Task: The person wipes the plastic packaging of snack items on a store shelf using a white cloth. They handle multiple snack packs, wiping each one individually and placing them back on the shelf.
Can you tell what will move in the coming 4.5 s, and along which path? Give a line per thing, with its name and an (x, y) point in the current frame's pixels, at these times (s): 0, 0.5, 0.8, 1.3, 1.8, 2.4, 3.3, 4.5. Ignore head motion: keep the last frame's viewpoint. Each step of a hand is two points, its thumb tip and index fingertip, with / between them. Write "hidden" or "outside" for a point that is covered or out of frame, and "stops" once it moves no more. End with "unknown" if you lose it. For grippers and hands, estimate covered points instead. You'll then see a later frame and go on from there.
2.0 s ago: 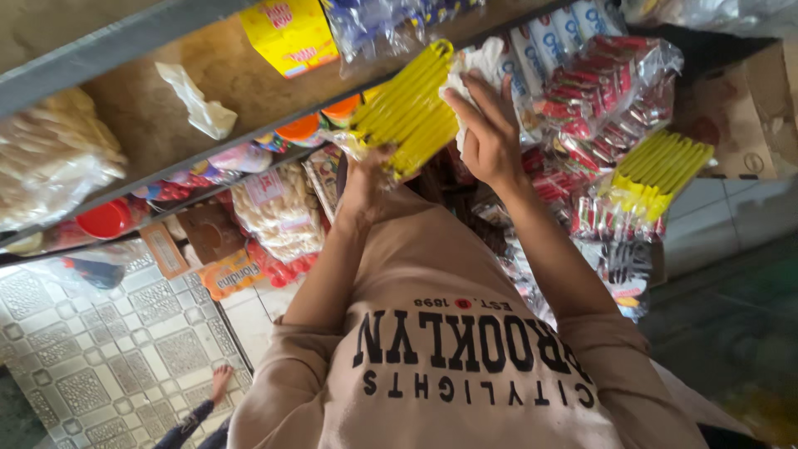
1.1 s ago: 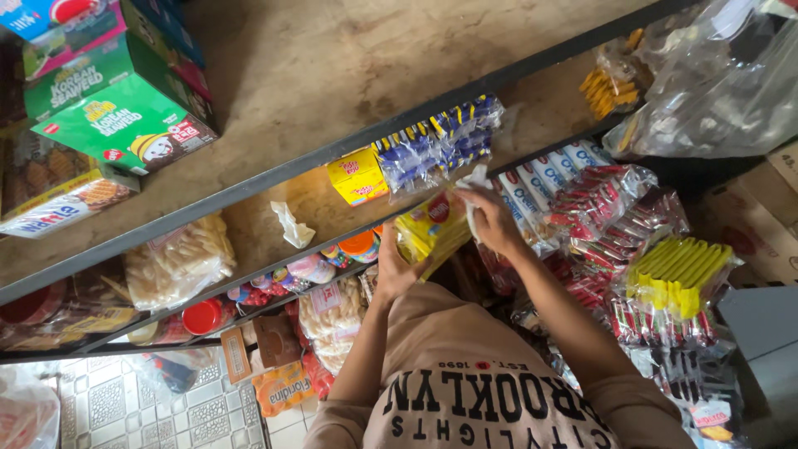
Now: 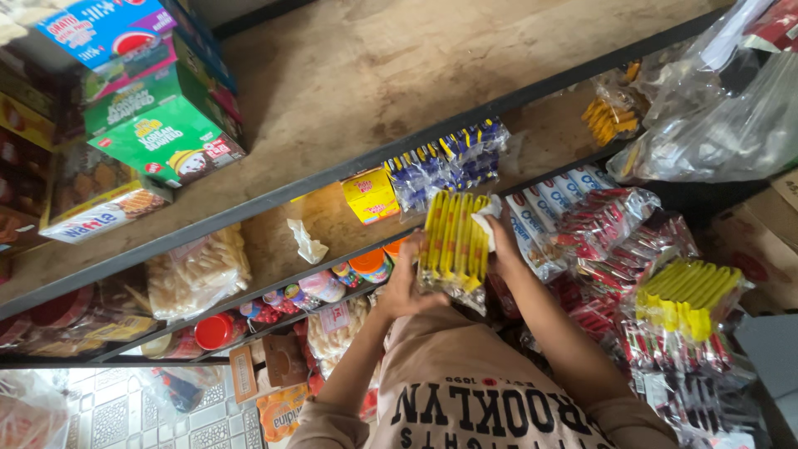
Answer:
yellow Nabati wafer multipack: (455, 243) (453, 242) (445, 228) (452, 246) (443, 227) (438, 245) (448, 244) (428, 244)
white wiping cloth: (487, 218) (489, 213) (454, 235) (471, 193) (445, 235) (440, 199) (430, 219) (456, 210)
left hand: (444, 299)/(424, 243) (445, 271)/(432, 228) (438, 264)/(426, 225) (448, 272)/(436, 225) (442, 261)/(426, 220) (436, 254)/(429, 224) (441, 252)/(429, 215) (437, 276)/(400, 231)
right hand: (485, 215)/(492, 195) (485, 224)/(494, 193) (452, 269)/(444, 245) (468, 218)/(460, 190) (450, 263)/(436, 236) (451, 220)/(438, 194) (442, 246)/(424, 229) (458, 195)/(436, 185)

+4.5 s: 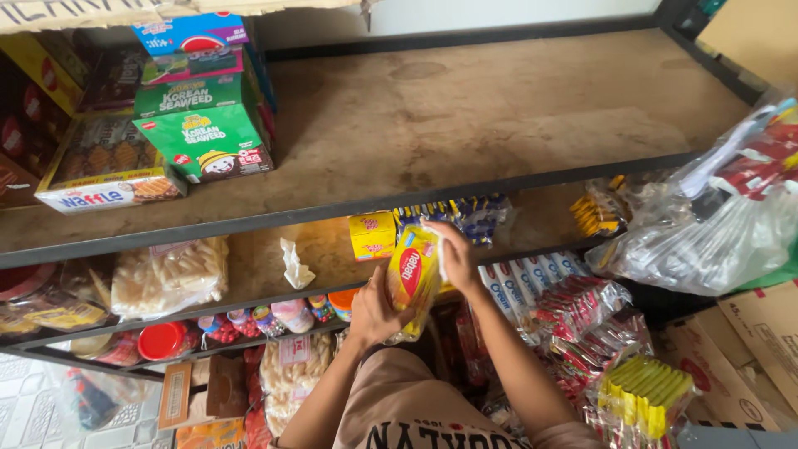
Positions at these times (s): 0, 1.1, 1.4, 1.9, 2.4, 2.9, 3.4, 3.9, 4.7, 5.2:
yellow Nabati wafer multipack: (413, 277) (393, 170) (402, 136) (404, 132) (407, 128) (407, 128) (407, 128) (407, 128) (407, 128) (430, 114)
white wiping cloth: (440, 252) (439, 254) (451, 212) (443, 187) (458, 195) (496, 193) (475, 221) (361, 187) (313, 178) (313, 178)
left hand: (413, 310)/(386, 260) (389, 210)/(360, 180) (382, 166)/(358, 139) (385, 138)/(362, 124) (424, 193)/(415, 169) (432, 208)/(428, 183) (443, 220)/(431, 177) (368, 192)/(362, 167) (381, 191)/(373, 145) (426, 176)/(420, 138)
right hand: (445, 239)/(427, 225) (437, 250)/(445, 226) (446, 196)/(454, 182) (436, 178)/(445, 163) (457, 187)/(481, 167) (502, 184)/(530, 174) (486, 214)/(506, 199) (371, 197)/(367, 171) (401, 182)/(400, 158) (430, 169)/(432, 143)

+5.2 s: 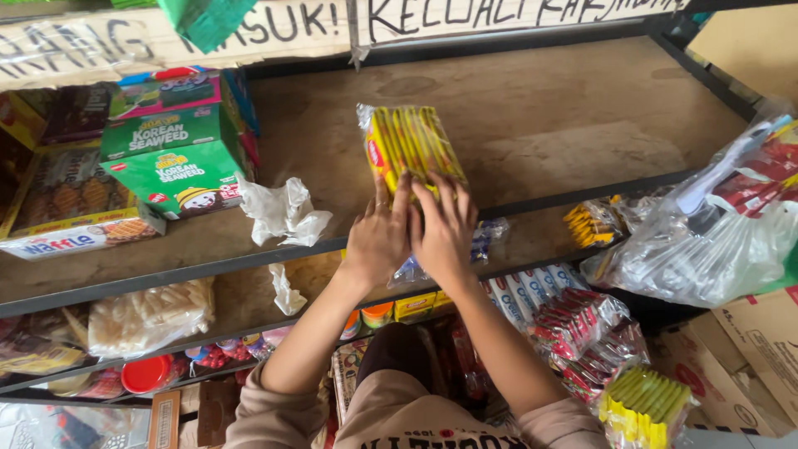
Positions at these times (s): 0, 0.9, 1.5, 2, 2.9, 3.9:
yellow Nabati wafer multipack: (411, 150) (499, 132) (472, 105) (446, 92) (437, 102) (436, 89)
left hand: (410, 213)/(402, 172) (484, 205)/(473, 153) (465, 201)/(451, 156) (467, 184)/(429, 145) (456, 182)/(427, 144) (454, 183)/(446, 150)
right hand: (414, 208)/(415, 181) (487, 179)/(480, 147) (453, 164)/(445, 134) (429, 131)/(416, 109) (413, 116)/(409, 96) (413, 129)/(404, 86)

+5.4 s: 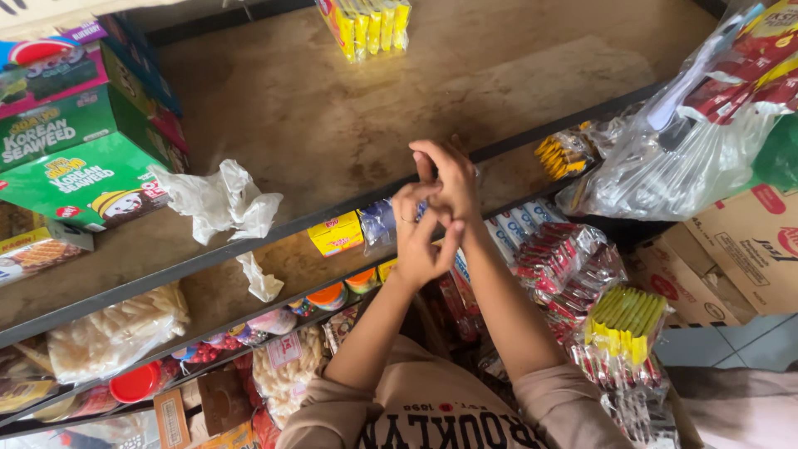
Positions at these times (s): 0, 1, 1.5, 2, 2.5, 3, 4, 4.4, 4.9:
white wiping cloth: (219, 202) (219, 202) (219, 202) (219, 202) (219, 202) (219, 202) (219, 202) (178, 225) (329, 76)
red snack multipack in clear plastic: (559, 256) (559, 256) (559, 256) (556, 256) (537, 250) (462, 256) (335, 292) (329, 299) (228, 240)
left hand: (459, 222)/(446, 219) (509, 273)/(497, 251) (507, 293)/(495, 285) (495, 305)/(494, 291) (489, 298)/(482, 278) (436, 259)/(425, 253) (335, 277)/(329, 257) (354, 288)/(349, 264) (335, 234)/(345, 194)
right hand: (419, 154)/(415, 143) (484, 220)/(482, 194) (501, 246)/(513, 223) (529, 266)/(574, 255) (524, 262)/(569, 260) (489, 281)/(507, 245) (272, 248)/(256, 213) (223, 245)/(185, 237) (343, 69)/(326, 56)

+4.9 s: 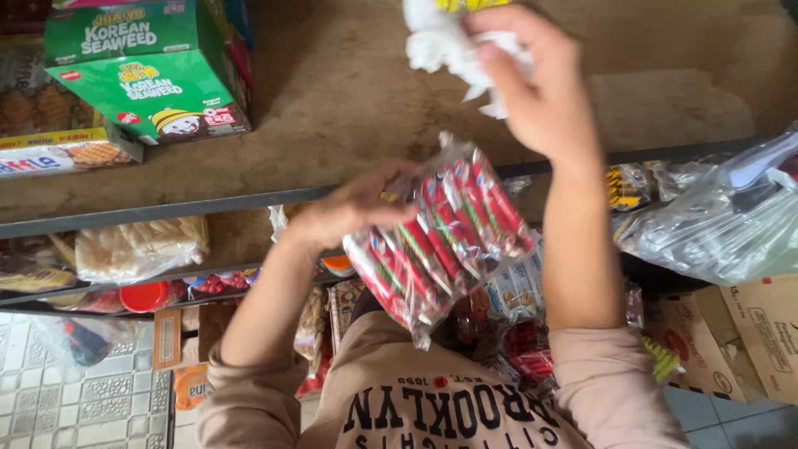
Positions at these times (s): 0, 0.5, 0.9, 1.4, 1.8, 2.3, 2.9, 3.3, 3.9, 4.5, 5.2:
white wiping cloth: (459, 52) (507, 51) (491, 48) (383, 133) (506, 73) (442, 78) (509, 107) (527, 68) (426, 133) (560, 115) (588, 52)
red snack multipack in clear plastic: (439, 237) (460, 104) (448, 82) (472, 67) (458, 85) (480, 80) (465, 90) (463, 92) (479, 76) (494, 32) (477, 96)
left hand: (414, 217)/(426, 176) (459, 62)/(468, 35) (440, 50)/(449, 33) (447, 43)/(453, 37) (454, 51)/(463, 37) (438, 28)/(463, 61) (459, 80)/(466, 48) (458, 65)/(467, 47) (456, 64)/(470, 48) (447, 110)/(475, 14) (436, 39)/(416, 9)
right hand: (484, 52)/(472, 33) (502, 81)/(526, 38) (481, 86)/(486, 56) (426, 157)/(402, 144) (514, 102)/(506, 76) (420, 127)/(428, 107) (491, 133)/(489, 128) (488, 100)/(489, 93) (434, 163)/(432, 155) (550, 118)/(546, 118) (557, 90)/(552, 81)

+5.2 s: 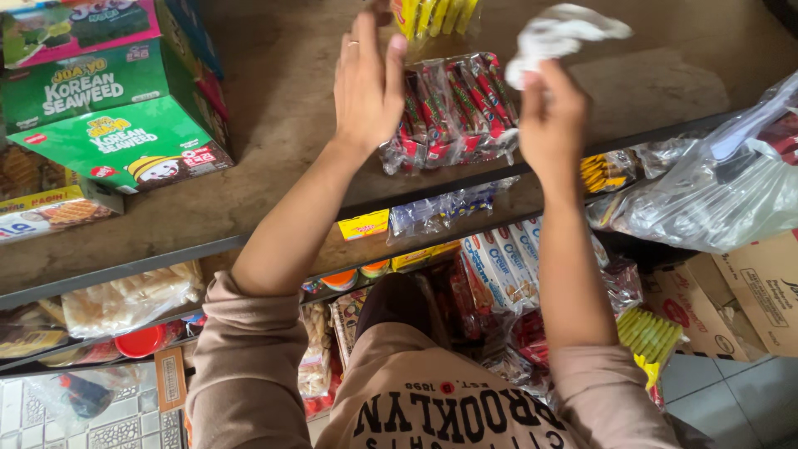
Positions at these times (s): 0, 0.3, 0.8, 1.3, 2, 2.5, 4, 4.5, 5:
white wiping cloth: (555, 40) (473, 46) (445, 89) (480, 66) (391, 109) (462, 96) (530, 107) (578, 77) (592, 144)
red snack multipack in clear plastic: (449, 112) (442, 116) (440, 113) (445, 119) (452, 109) (443, 117) (452, 113) (486, 91) (491, 159)
left hand: (397, 43)/(373, 13) (407, 72)/(409, 64) (406, 66)/(399, 71) (394, 54)/(391, 54) (387, 42)/(390, 66) (408, 64)/(396, 93) (422, 70)/(409, 74) (439, 120)/(445, 67) (477, 196)/(469, 124)
right hand: (528, 84)/(522, 74) (474, 83)/(463, 72) (474, 121)/(462, 120) (506, 81)/(495, 70) (403, 152)/(396, 136) (478, 133)/(472, 119) (493, 118)/(502, 76) (532, 123)/(560, 71) (573, 181)/(577, 151)

